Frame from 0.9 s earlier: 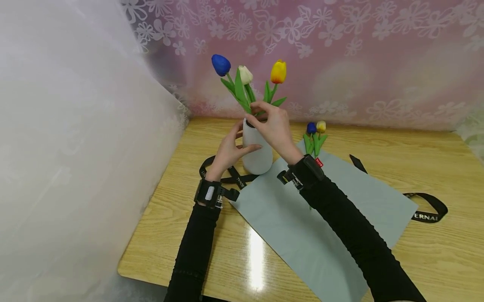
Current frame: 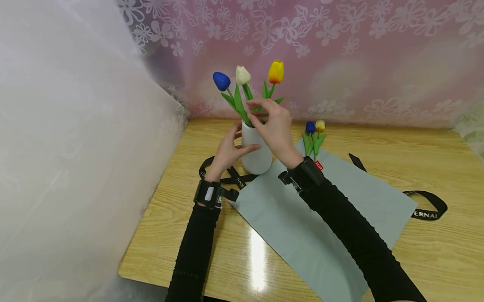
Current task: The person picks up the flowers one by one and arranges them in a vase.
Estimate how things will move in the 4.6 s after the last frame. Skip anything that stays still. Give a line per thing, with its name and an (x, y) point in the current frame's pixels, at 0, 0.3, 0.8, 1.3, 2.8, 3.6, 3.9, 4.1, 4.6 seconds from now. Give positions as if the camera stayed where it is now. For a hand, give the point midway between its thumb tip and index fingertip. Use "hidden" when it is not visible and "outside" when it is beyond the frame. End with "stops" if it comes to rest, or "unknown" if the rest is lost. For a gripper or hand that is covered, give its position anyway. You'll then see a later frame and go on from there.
right hand: (251, 109) (259, 108) (297, 107) (309, 132) (312, 166) (309, 156) (308, 155) (308, 153) (306, 150)

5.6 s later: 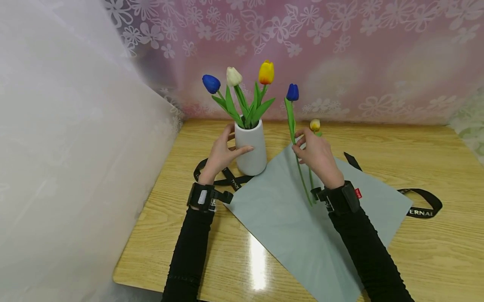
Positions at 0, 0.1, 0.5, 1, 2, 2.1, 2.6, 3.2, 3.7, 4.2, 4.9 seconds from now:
blue tulip: (293, 141) (293, 139) (292, 131) (291, 125) (292, 105) (292, 98) (286, 67) (272, 50) (255, 80) (245, 100) (243, 105)
right hand: (297, 143) (296, 141) (295, 136) (295, 133) (293, 119) (293, 113) (284, 81) (268, 65) (256, 96) (249, 111) (261, 107)

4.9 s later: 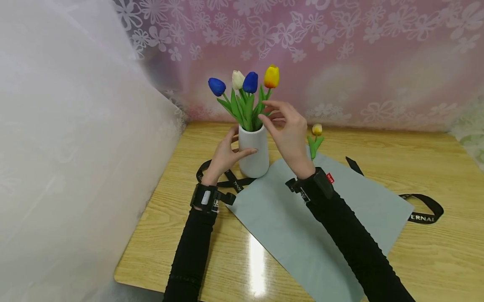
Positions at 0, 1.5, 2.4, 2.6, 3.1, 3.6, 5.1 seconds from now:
pale yellow tulip: (312, 157) (312, 157) (313, 157) (315, 157) (319, 154) (321, 149) (325, 128)
right hand: (266, 110) (321, 144) (317, 162) (317, 163) (314, 158) (311, 152) (309, 138)

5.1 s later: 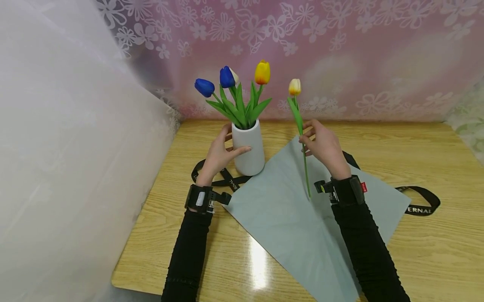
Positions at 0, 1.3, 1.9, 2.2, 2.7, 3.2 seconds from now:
pale yellow tulip: (302, 136) (299, 116) (299, 102) (311, 91) (315, 70) hidden
right hand: (304, 134) (301, 120) (297, 115) (302, 110) (302, 91) unknown

